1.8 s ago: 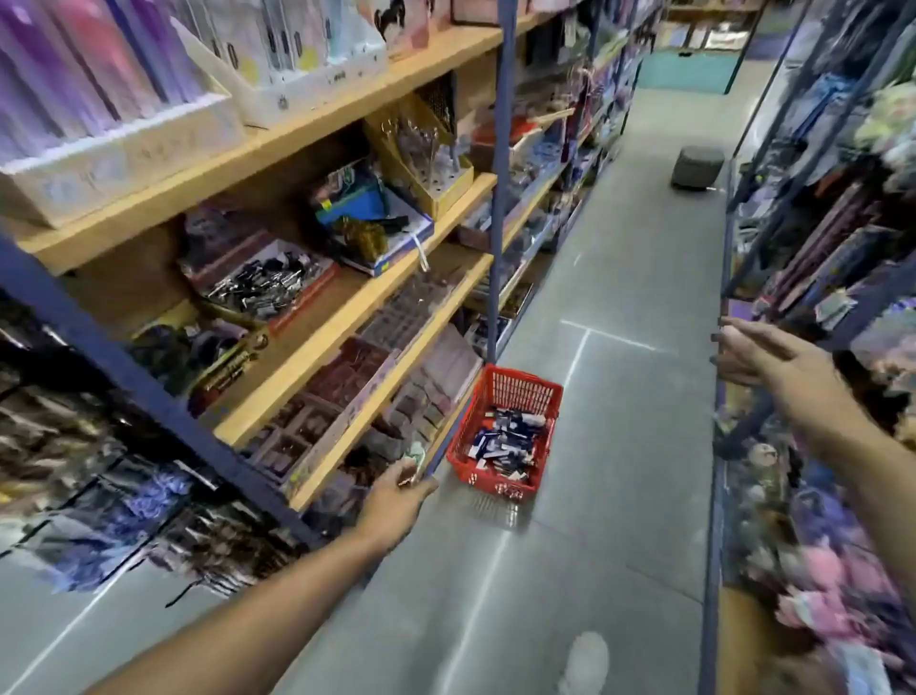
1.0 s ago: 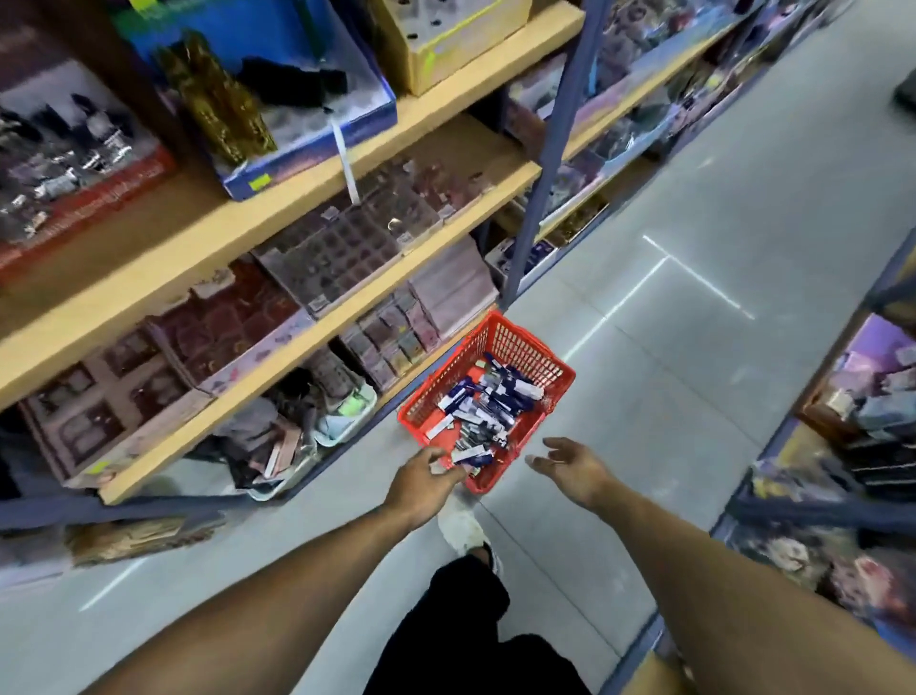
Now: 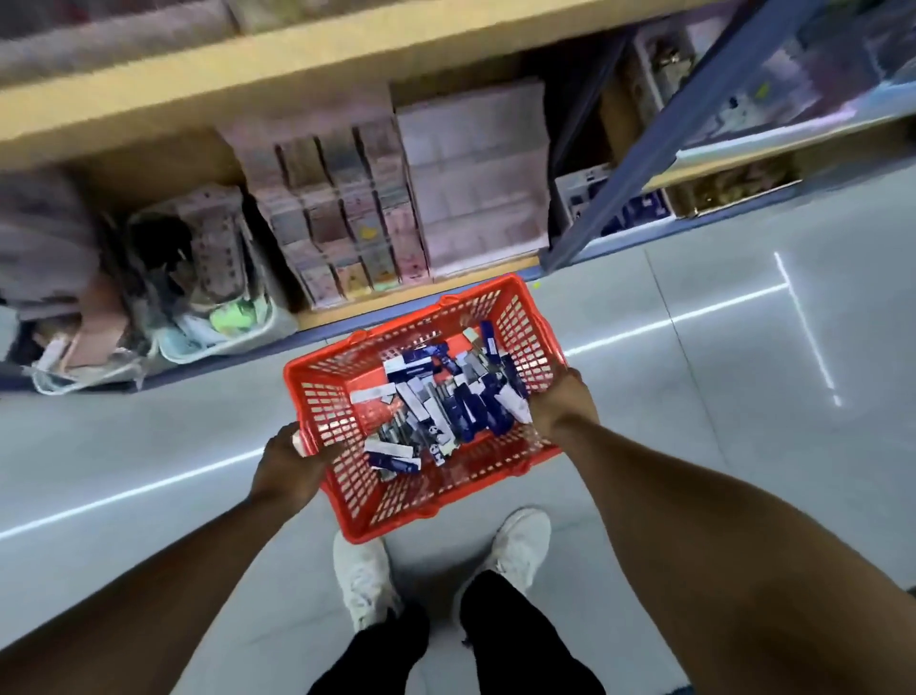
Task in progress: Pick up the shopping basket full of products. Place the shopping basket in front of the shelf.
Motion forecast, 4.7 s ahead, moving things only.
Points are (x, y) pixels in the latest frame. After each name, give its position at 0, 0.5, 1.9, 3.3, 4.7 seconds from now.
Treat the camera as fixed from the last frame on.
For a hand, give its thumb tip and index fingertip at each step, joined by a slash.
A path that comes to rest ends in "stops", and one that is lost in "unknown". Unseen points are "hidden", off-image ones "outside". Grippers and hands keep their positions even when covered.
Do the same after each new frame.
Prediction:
red plastic shopping basket: (429, 408) (431, 408) outside outside outside
left hand: (346, 439)/(313, 426) (345, 451)/(327, 447) outside outside outside
right hand: (531, 392)/(539, 365) (540, 376)/(561, 342) unknown

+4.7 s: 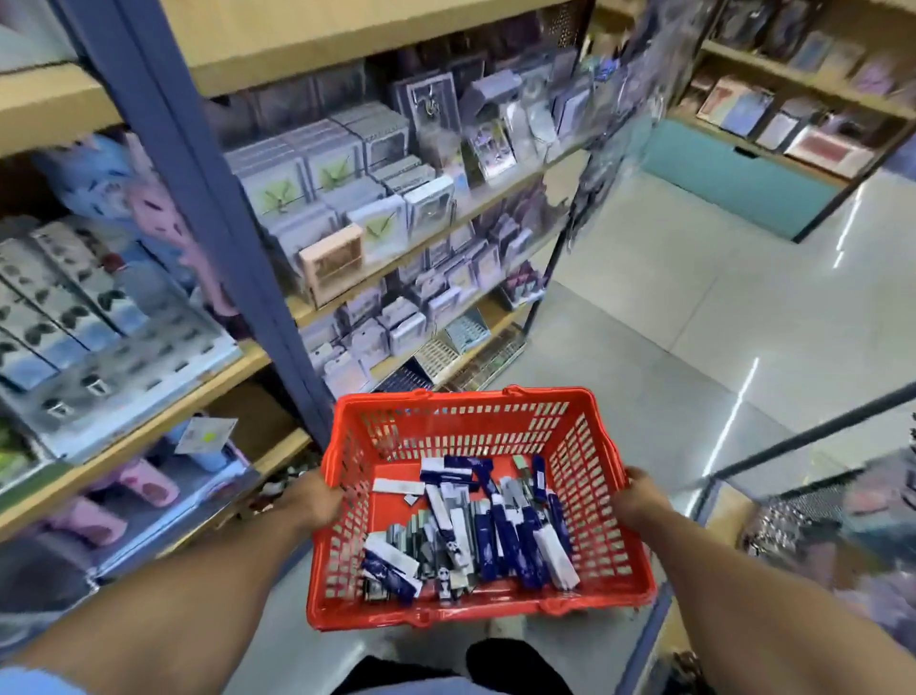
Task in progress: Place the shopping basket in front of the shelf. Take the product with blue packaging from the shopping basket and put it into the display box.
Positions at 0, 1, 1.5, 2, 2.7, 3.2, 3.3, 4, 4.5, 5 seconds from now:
red plastic shopping basket: (477, 509) (495, 412) (501, 422) (505, 429) (476, 447) stops
left hand: (352, 484)/(339, 486) (397, 465)/(399, 454) unknown
right hand: (610, 502)/(610, 487) (567, 341)/(570, 339) unknown

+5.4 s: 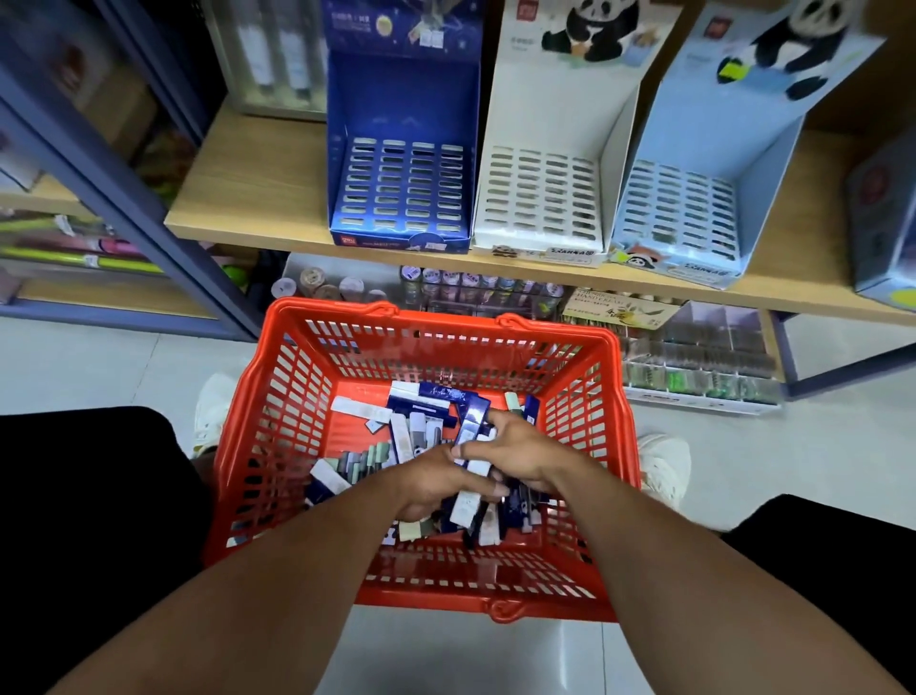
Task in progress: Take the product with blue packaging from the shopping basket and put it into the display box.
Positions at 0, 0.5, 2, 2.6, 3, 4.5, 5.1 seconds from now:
bunch of slim blue and white packs: (469, 480) (408, 470) (421, 429) (429, 414) (409, 437) (456, 380) (455, 266)
slim dark blue pack: hidden hidden hidden hidden hidden (504, 276) (537, 121)
left hand: (509, 501)/(488, 467) (430, 473)/(416, 472) (456, 403)/(431, 420) (463, 374)/(432, 390) (443, 406)/(439, 436) (499, 367)/(505, 372) (491, 238)/(515, 243)
right hand: (455, 448)/(475, 416) (482, 469)/(528, 462) (442, 437)/(472, 400) (449, 430)/(473, 378) (431, 464)/(431, 433) (471, 293)/(458, 297) (483, 128)/(431, 128)

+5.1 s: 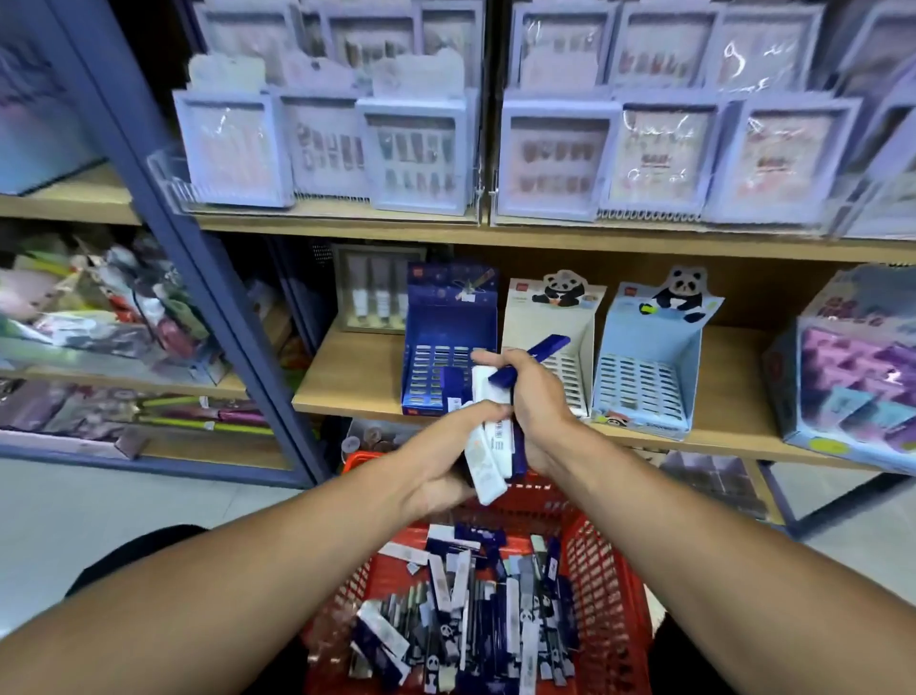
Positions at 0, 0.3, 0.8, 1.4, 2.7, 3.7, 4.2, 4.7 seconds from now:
bunch of slim blue and white packs: (491, 433) (459, 407) (432, 388) (432, 409) (447, 419) (443, 410) (433, 405) (434, 413)
slim dark blue pack: (530, 358) (516, 326) (469, 348) (486, 356) (492, 353) hidden hidden hidden
slim dark blue pack: hidden hidden hidden hidden hidden hidden (490, 383) (479, 348)
left hand: (510, 417)/(523, 419) (484, 399)/(483, 396) (454, 382)/(452, 379) (455, 410)/(449, 410) (479, 416)/(449, 407) (465, 406)/(465, 402) (457, 402)/(450, 403) (461, 410)/(446, 411)
right hand: (502, 362)/(476, 361) (503, 338)/(485, 334) (457, 329)/(468, 353) (490, 335)/(486, 315) (479, 346)/(482, 346) (462, 368)/(477, 378) (503, 352)/(498, 353) (474, 339)/(473, 334)

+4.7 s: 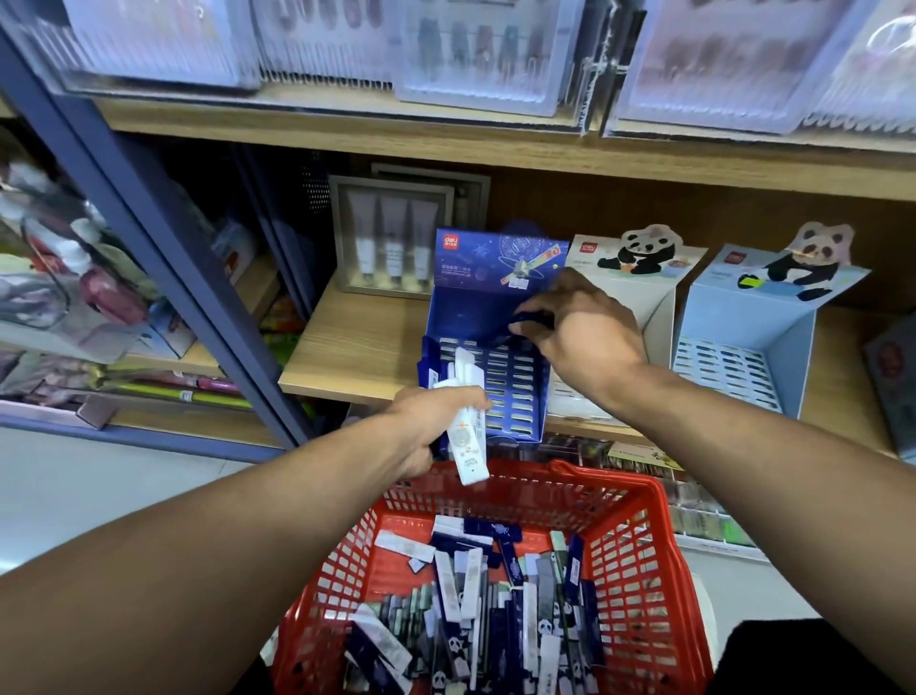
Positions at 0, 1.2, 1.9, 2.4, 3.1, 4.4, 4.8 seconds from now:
bunch of slim blue and white packs: (461, 408) (464, 413) (464, 415) (465, 416) (474, 419) (441, 396) (437, 406)
slim dark blue pack: (527, 327) (507, 326) (501, 326) (504, 327) hidden hidden hidden
slim white pack: hidden hidden hidden hidden (481, 389) (490, 331) (476, 320)
left hand: (499, 408)/(475, 405) (498, 413)/(485, 413) (499, 414)/(485, 413) (499, 416)/(485, 415) (510, 409)/(500, 402) (481, 383)/(455, 388) (481, 395)/(459, 398)
right hand: (520, 315)/(517, 307) (516, 306)/(514, 296) (506, 299)/(497, 293) (511, 300)/(503, 293) (470, 351)/(499, 364) (495, 313)/(488, 315) (484, 300)/(478, 290)

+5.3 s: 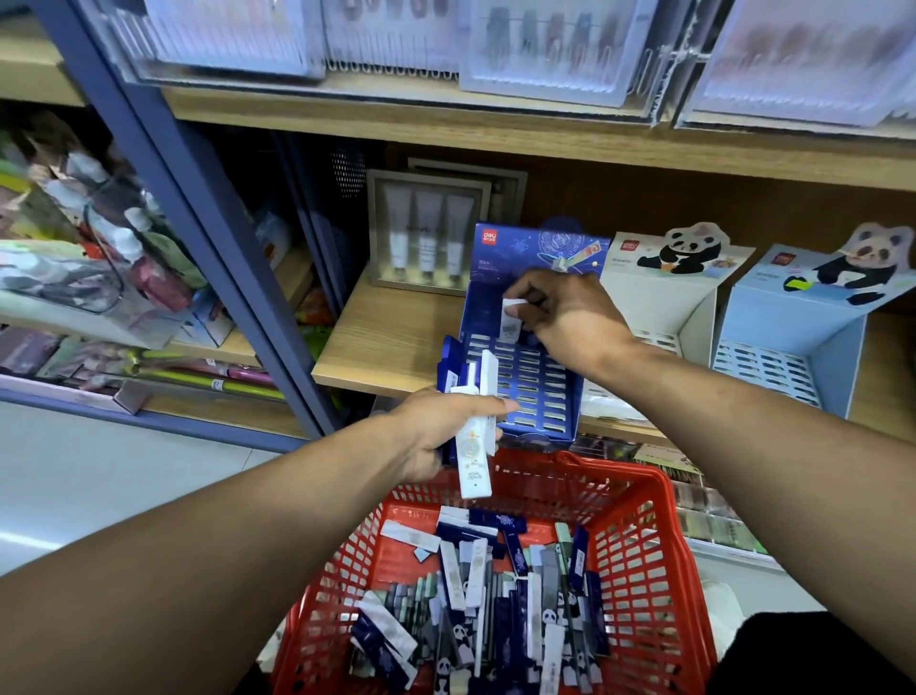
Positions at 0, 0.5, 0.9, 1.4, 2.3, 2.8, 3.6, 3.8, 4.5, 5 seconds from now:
slim white pack: hidden hidden (491, 376) (520, 356) (486, 315) stops
left hand: (519, 412)/(501, 408) (539, 408)/(506, 413) (539, 406)/(501, 399) (511, 382)/(498, 387) (508, 411)/(501, 418) (511, 415)/(506, 421) (509, 413)/(504, 422) (513, 402)/(503, 399) (522, 379)/(499, 402) (515, 382)/(495, 404)
right hand: (515, 308)/(506, 302) (507, 287)/(502, 284) (480, 324)/(503, 325) (531, 327)/(520, 313) (488, 297)/(479, 291) (486, 291)/(483, 289) (484, 313)/(480, 290) (462, 365)/(487, 370) (556, 319)/(545, 303) (553, 308)/(540, 299)

